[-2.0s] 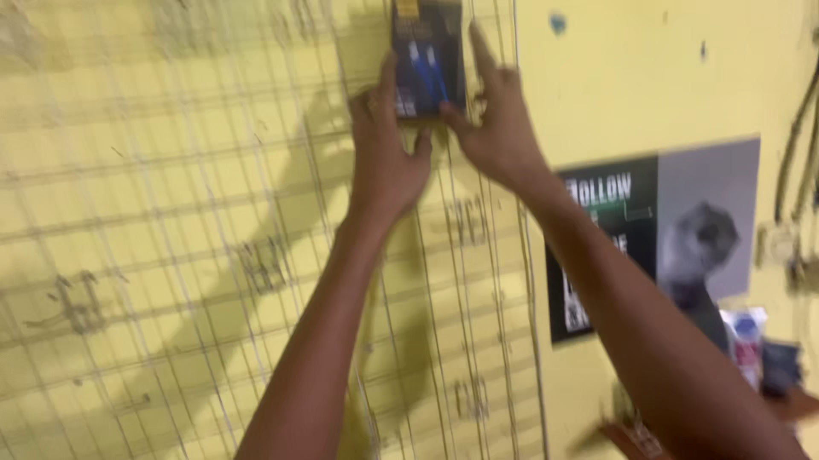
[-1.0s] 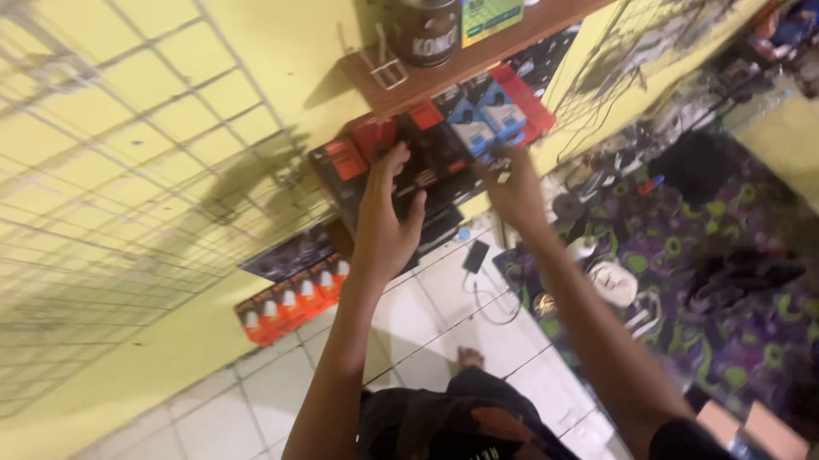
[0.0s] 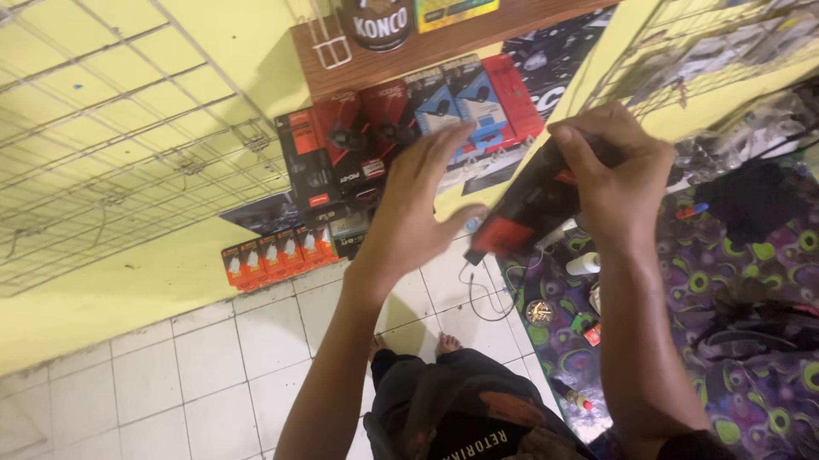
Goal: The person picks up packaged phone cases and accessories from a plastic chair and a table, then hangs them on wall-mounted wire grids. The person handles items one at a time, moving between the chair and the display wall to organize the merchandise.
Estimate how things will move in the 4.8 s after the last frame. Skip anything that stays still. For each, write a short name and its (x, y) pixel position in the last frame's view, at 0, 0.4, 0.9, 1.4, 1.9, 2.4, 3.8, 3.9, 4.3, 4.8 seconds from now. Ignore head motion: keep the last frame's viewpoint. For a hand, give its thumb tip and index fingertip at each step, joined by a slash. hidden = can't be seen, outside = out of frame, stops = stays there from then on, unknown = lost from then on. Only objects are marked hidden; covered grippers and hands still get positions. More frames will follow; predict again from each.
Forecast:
black and orange Pio-05 earphone box: (537, 198) (450, 177) (406, 182) (387, 234) (338, 251) (277, 147) hidden hidden hidden hidden
left hand: (476, 211)/(465, 134) (448, 232)/(435, 181) (377, 247)/(353, 204) (242, 301)/(210, 267) (94, 324)/(49, 296) (50, 282)/outside unknown
right hand: (565, 133)/(559, 132) (513, 150)/(516, 100) (412, 255)/(400, 219) (311, 272)/(292, 241) (198, 294)/(183, 263) (147, 248)/(154, 188) unknown

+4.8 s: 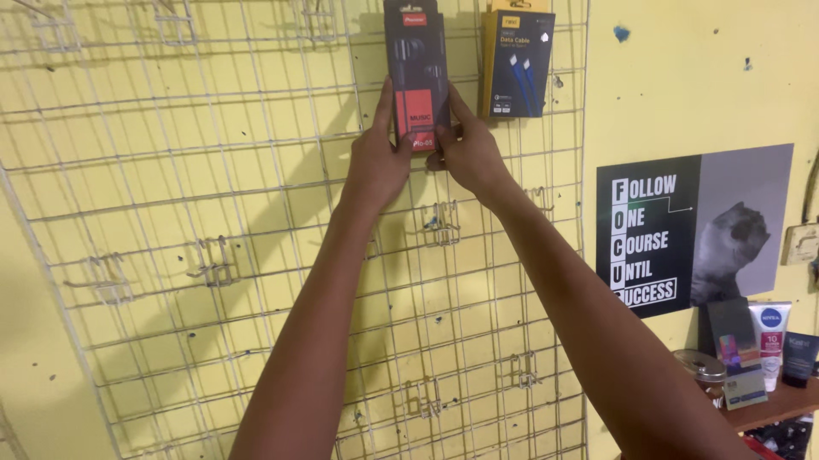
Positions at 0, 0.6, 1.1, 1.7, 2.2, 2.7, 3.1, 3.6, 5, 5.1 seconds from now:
black and orange Pio-05 earphone box: (417, 77) (423, 85) (419, 82) hidden hidden hidden hidden hidden (428, 51) (428, 51)
black and crimson PIO-01 earphone box: outside outside outside outside (655, 458) (691, 440) outside (587, 451) (475, 79) (468, 54)
left hand: (412, 136)/(386, 73) (413, 142)/(389, 80) (417, 149)/(388, 86) outside/(610, 441) outside outside/(666, 417) outside/(659, 444) outside/(561, 433) (461, 164)/(438, 109) (450, 126)/(429, 66)
right hand: (441, 130)/(448, 81) (443, 136)/(452, 88) (442, 146)/(451, 111) outside/(672, 448) outside (753, 442)/(737, 430) (687, 412)/(668, 397) outside/(591, 441) (482, 161)/(520, 82) (472, 121)/(508, 46)

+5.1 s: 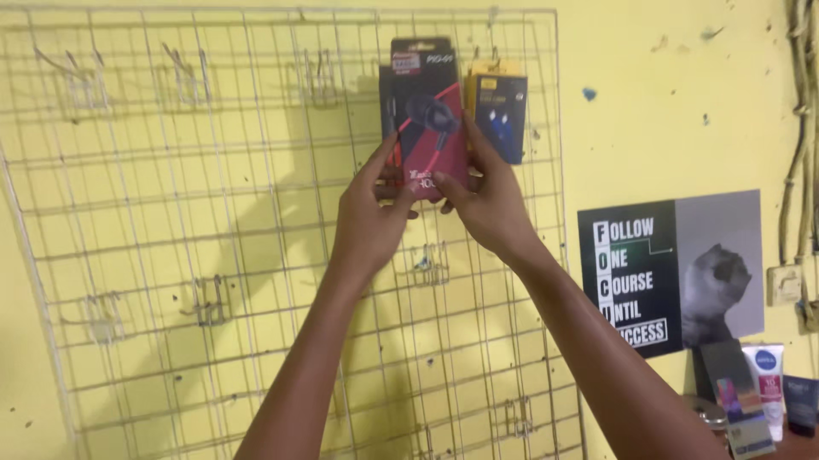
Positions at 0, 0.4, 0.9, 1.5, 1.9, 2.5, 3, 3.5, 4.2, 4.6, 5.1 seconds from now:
black and crimson PIO-01 earphone box: (429, 120) (399, 115) (374, 118) stops
black and orange Pio-05 earphone box: outside outside outside outside outside outside outside (626, 428) (480, 153) (467, 95) (445, 114)
left hand: (414, 185)/(393, 129) (388, 172)/(368, 127) (370, 208)/(339, 174) outside outside outside outside outside/(593, 429) (482, 188)/(454, 134) (457, 102)/(446, 87) (441, 142)/(426, 94)
right hand: (436, 179)/(467, 111) (412, 158)/(435, 110) (425, 212)/(442, 163) outside outside outside outside (670, 458)/(631, 432) (501, 195)/(517, 140) (479, 105)/(480, 86) (460, 139)/(474, 101)

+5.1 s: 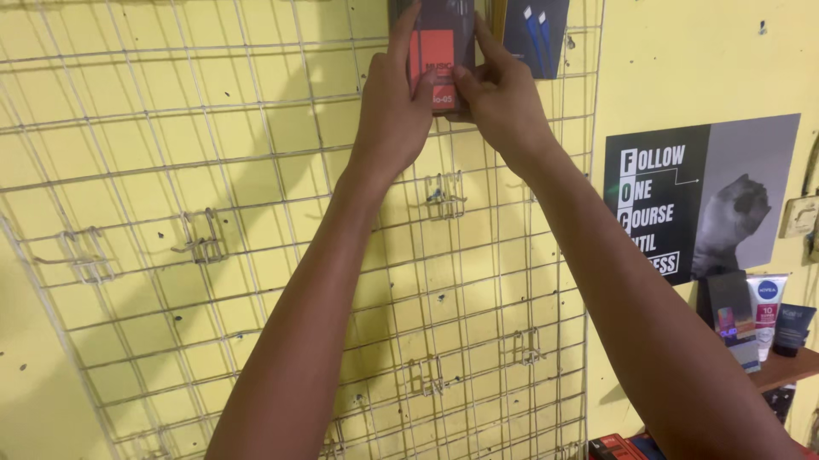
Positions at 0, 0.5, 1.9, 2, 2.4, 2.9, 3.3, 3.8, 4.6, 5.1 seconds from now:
black and orange Pio-05 earphone box: (442, 32) (447, 48) hidden hidden hidden hidden hidden hidden (495, 27) (495, 27)
black and orange Pio-05 earphone box: (622, 459) (622, 459) outside outside outside outside (517, 457) (434, 268) (361, 16) (351, 35)
left hand: (432, 73)/outside (441, 155)/(423, 75) outside outside outside outside outside/(503, 457) (420, 356)/(389, 283) (343, 96)/(329, 13) (344, 148)/(314, 70)
right hand: (458, 71)/(481, 15) (466, 107)/(485, 55) outside outside (677, 434)/(667, 416) outside/(583, 451) outside (454, 332)/(477, 261) (392, 61)/(418, 3) (378, 133)/(403, 51)

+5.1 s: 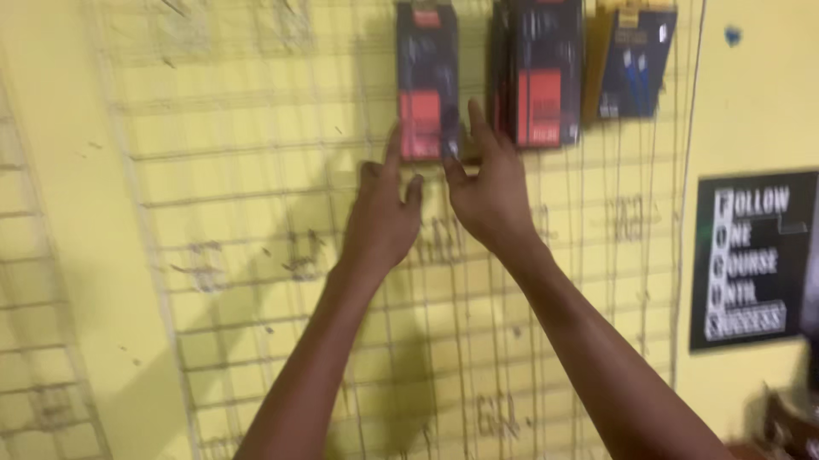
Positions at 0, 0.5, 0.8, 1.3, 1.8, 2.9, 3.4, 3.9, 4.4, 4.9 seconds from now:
black and crimson PIO-01 earphone box: (770, 447) (770, 447) (770, 447) (793, 448) (811, 428) (543, 150) (479, 20) (448, 49) hidden hidden
left hand: (417, 171)/(395, 110) (593, 437)/(591, 420) outside outside outside/(733, 444) (539, 229)/(509, 151) (463, 64)/outside (428, 134)/(410, 59) (577, 371)/(565, 333) outside
right hand: (448, 158)/(469, 91) (678, 444)/(669, 427) outside outside (785, 445)/(777, 451) (576, 221)/(597, 151) (502, 62)/(528, 7) (457, 137)/(482, 87) (636, 355)/(629, 313) outside

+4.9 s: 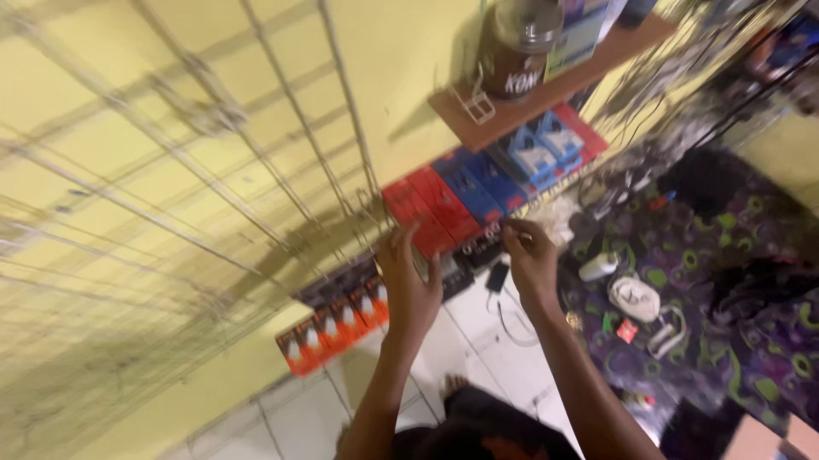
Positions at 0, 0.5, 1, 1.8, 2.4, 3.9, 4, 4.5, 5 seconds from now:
blue and white earphone box: (527, 156) (550, 147) (558, 153) (163, 355) hidden hidden hidden hidden hidden
left hand: (437, 251)/(419, 219) (467, 243)/(450, 211) (481, 234)/(468, 202) (274, 318)/(154, 249) unknown
right hand: (510, 225)/(512, 214) (523, 190)/(550, 160) (532, 203)/(548, 166) (324, 288)/(291, 204) unknown

